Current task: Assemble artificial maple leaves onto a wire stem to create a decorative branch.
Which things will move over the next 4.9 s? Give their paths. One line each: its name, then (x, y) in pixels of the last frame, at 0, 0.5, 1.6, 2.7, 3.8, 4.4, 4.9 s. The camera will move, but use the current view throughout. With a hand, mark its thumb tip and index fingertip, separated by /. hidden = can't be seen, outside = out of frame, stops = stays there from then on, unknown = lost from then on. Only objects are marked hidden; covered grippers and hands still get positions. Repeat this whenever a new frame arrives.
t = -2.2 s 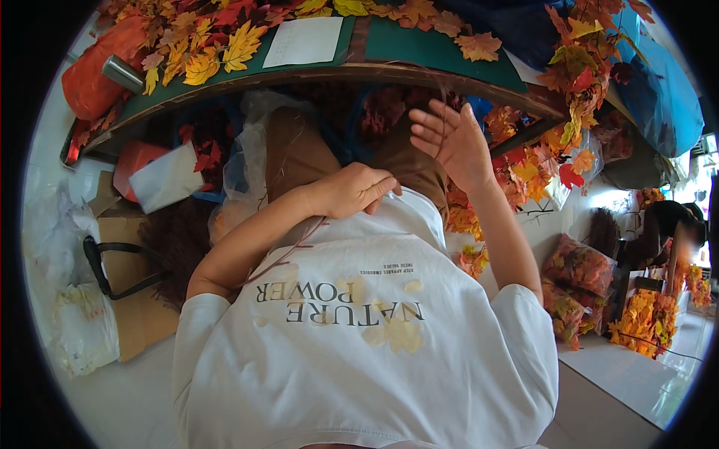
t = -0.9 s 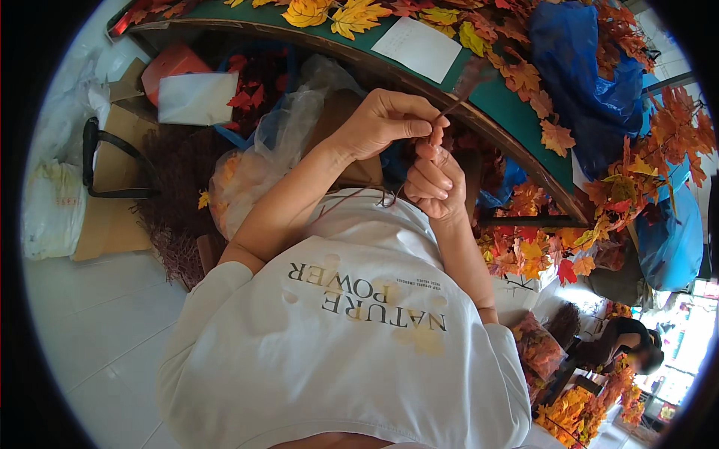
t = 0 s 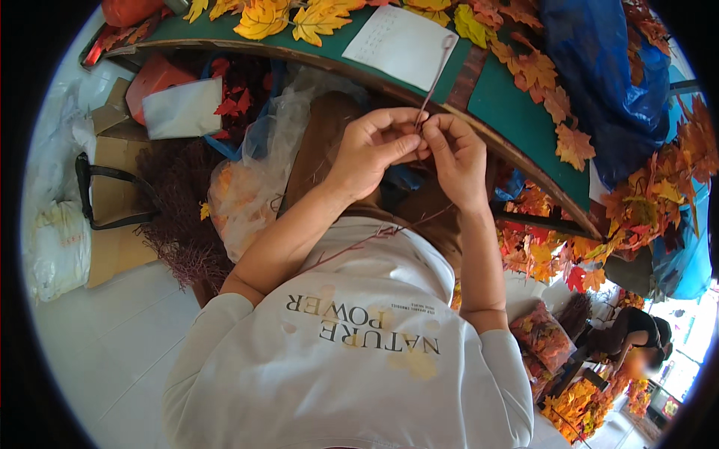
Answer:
brown wire stem: (420, 129) (412, 112) (422, 80) (431, 126) (416, 123) (404, 133) (403, 136)
coral-red maple leaf pair: hidden outside (498, 2) (482, 43) (484, 61) (484, 64) (477, 71)
left hand: (416, 137)/(423, 116) (405, 70)/(404, 56) (417, 47)/(417, 39) (452, 68)/(453, 54) (445, 81)/(448, 66) stops
right hand: (428, 128)/(425, 126) (502, 63)/(501, 58) (516, 20)/(515, 9) (473, 69)/(470, 64) (462, 82)/(470, 76) (458, 81)/(465, 70) (456, 88)/(461, 78)

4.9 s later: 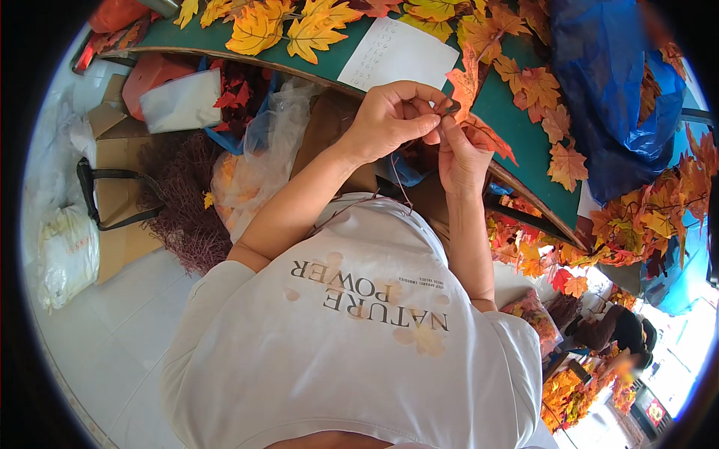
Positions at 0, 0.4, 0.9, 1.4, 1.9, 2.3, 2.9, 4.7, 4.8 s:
brown wire stem: (394, 171) (407, 162) (374, 159) (388, 138) (427, 94) (434, 109) (436, 106) (321, 195) (323, 190)
coral-red maple leaf pair: (472, 107) (421, 75) (438, 62) (370, 50) (370, 39) (373, 43) (378, 40) (320, 89) (318, 96)
yellow-green maple leaf pair: hidden hidden hidden outside (469, 59) (465, 59) (471, 66) (224, 93) (218, 91)
left hand: (435, 120)/(444, 104) (408, 114)/(414, 107) (367, 75)/(409, 73) (404, 103)/(409, 98) (441, 90)/(439, 80) (445, 97)/(440, 88) (448, 101)/(444, 88) (265, 104)/(283, 96) (257, 104)/(275, 98)
right hand: (450, 120)/(456, 108) (427, 97)/(430, 85) (469, 2)/outside (532, 3)/(528, 6) (471, 83)/(474, 76) (468, 93)/(466, 89) (469, 101)/(465, 96) (492, 93)/(495, 84) (515, 83)/(516, 75)

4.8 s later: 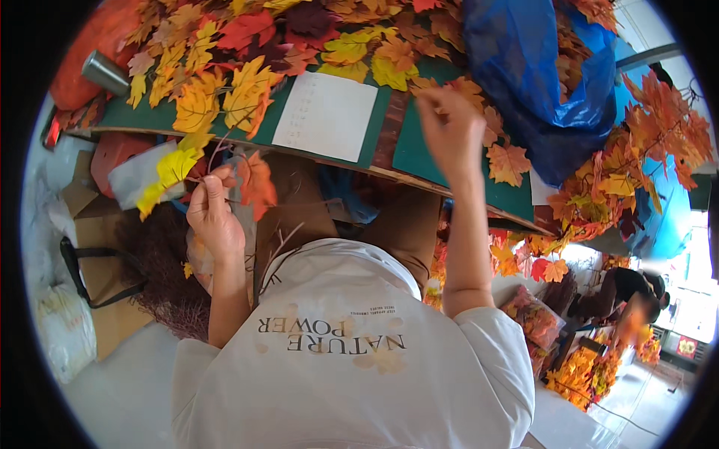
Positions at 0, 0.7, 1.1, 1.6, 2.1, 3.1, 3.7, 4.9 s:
brown wire stem: (279, 247) (260, 266) (309, 216) (360, 201) (361, 210) (364, 218) (363, 213) (350, 221)
coral-red maple leaf pair: (256, 163) (300, 122) (275, 70) (305, 82) (317, 90) (341, 107) (342, 106) (367, 100)
yellow-green maple leaf pair: (171, 174) (205, 128) (287, 117) (309, 89) (309, 95) (341, 102) (340, 103) (354, 102)
golden-orange maple leaf pair: (461, 94) (461, 94) (447, 78) (380, 109) (387, 122) (406, 136) (405, 138) (407, 146)
left hand: (206, 180)/(220, 171) (256, 179)/(258, 162) (310, 156)/(309, 142) (345, 149)/(345, 138) (346, 153)/(347, 141) (372, 161)/(368, 150) (366, 158)/(365, 150) (359, 167)/(363, 150)
right hand: (428, 103)/(428, 95) (457, 82)/(462, 80) (471, 67)/(473, 59) (383, 136)/(379, 136) (381, 146)/(381, 139) (388, 150)/(378, 148) (381, 152)/(377, 154) (375, 161)/(372, 162)

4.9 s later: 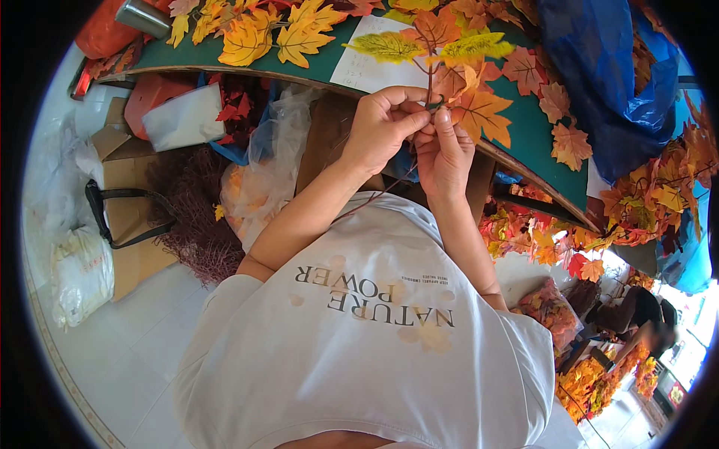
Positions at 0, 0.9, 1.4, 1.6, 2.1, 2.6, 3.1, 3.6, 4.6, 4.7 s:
brown wire stem: (410, 171) (411, 174) (374, 124) (322, 127) (310, 195) (328, 195) (330, 211) (302, 179) (273, 202) (273, 204)
coral-red maple leaf pair: (444, 47) (442, 41) (290, 31) (201, 115) (259, 120) (293, 125) (352, 122) (377, 142) hidden hidden
yellow-green maple leaf pair: (429, 47) (422, 52) (236, 72) (172, 133) (220, 154) (269, 95) (369, 112) (377, 115) hidden hidden
golden-orange maple leaf pair: (479, 103) (469, 104) (347, 33) (245, 46) (262, 113) (319, 114) (402, 154) (343, 125) hidden hidden
left hand: (427, 115)/(433, 98) (430, 114)/(433, 104) (322, 79)/(317, 67) (264, 119)/(252, 100) (271, 142)/(270, 130) (304, 142)/(302, 133) (353, 182)/(358, 181) (299, 153)/(301, 148) (295, 153)/(296, 150) (295, 154)/(296, 151)
right hand: (445, 112)/(441, 112) (440, 120)/(444, 117) (385, 133)/(379, 116) (328, 137)/(317, 122) (287, 143)/(260, 125) (472, 4)/outside (464, 18)/outside (474, 32)/(472, 13) (446, 123)/(450, 118) (447, 118)/(452, 113)

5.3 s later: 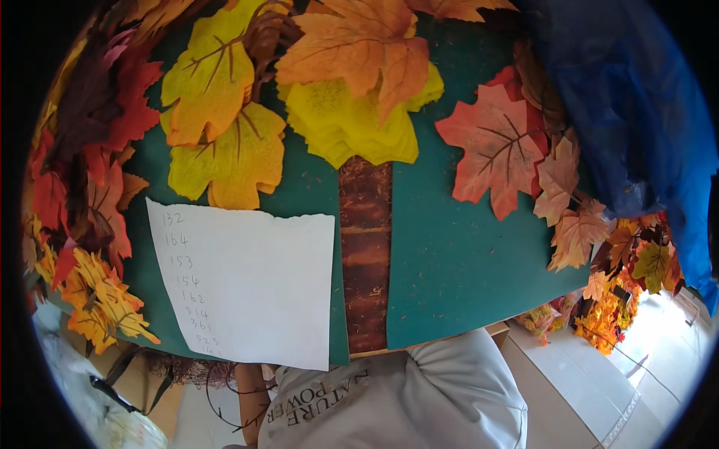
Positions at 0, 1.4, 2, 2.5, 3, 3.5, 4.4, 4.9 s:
brown wire stem: (236, 398) (227, 324) (239, 317) (238, 326) (231, 376) (238, 430) outside outside
coral-red maple leaf pair: hidden (238, 236) (240, 229) (242, 241) hidden hidden hidden (151, 415)
yellow-green maple leaf pair: hidden hidden (178, 244) (179, 247) (173, 314) (198, 390) (198, 438) (225, 429)
golden-orange maple leaf pair: hidden (192, 243) (202, 230) (208, 243) (186, 290) (164, 375) (153, 428) (184, 418)
bunch of red-orange maple leaves: hidden (391, 220) (489, 372) hidden outside (297, 16) stops
left hand: (214, 288)/(219, 278) (228, 284)/(229, 281) (232, 274)/(230, 270) (235, 288)/(236, 284) (222, 336)/(220, 330) (215, 397)/(211, 390) (263, 439)/(246, 425) (314, 433)/(284, 417)
right hand: (454, 92)/(462, 84) (463, 207)/(473, 193) (542, 370)/(553, 353) unknown

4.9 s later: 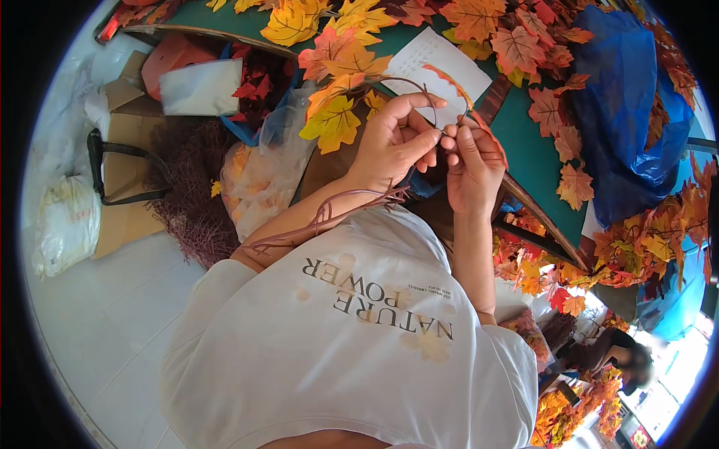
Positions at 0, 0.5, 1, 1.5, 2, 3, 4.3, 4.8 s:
brown wire stem: (337, 204) (339, 200) (340, 201) (323, 202) (306, 201) (270, 168) (283, 143) (316, 131)
coral-red maple leaf pair: (326, 51) (333, 53) (330, 57) (307, 64) (290, 65) hidden hidden hidden
yellow-green maple leaf pair: (335, 121) (342, 122) (343, 125) (331, 124) (317, 122) (295, 88) (233, 72) (256, 69)
golden-orange maple leaf pair: (343, 76) (353, 76) (352, 77) (330, 84) (312, 84) (272, 105) (259, 98) (284, 98)
orange-red maple leaf pair: (470, 103) (460, 103) (458, 105) (425, 98) (414, 97) (330, 75) (253, 38) (309, 25)
yellow maple leaf pair: hidden hidden hidden hidden hidden hidden (401, 38) (395, 63)
left hand: (438, 134)/(441, 105) (445, 136)/(448, 109) (443, 137)/(446, 109) (413, 131)/(415, 105) (391, 136)/(390, 110) (316, 127)/(319, 127) (318, 94)/(312, 78) (369, 92)/(359, 72)
right hand: (468, 128)/(465, 115) (467, 129)/(446, 127) (462, 129)/(444, 128) (428, 128)/(426, 120) (405, 132)/(404, 126) (320, 101)/(322, 96) (378, 42)/(372, 41) (395, 73)/(388, 71)

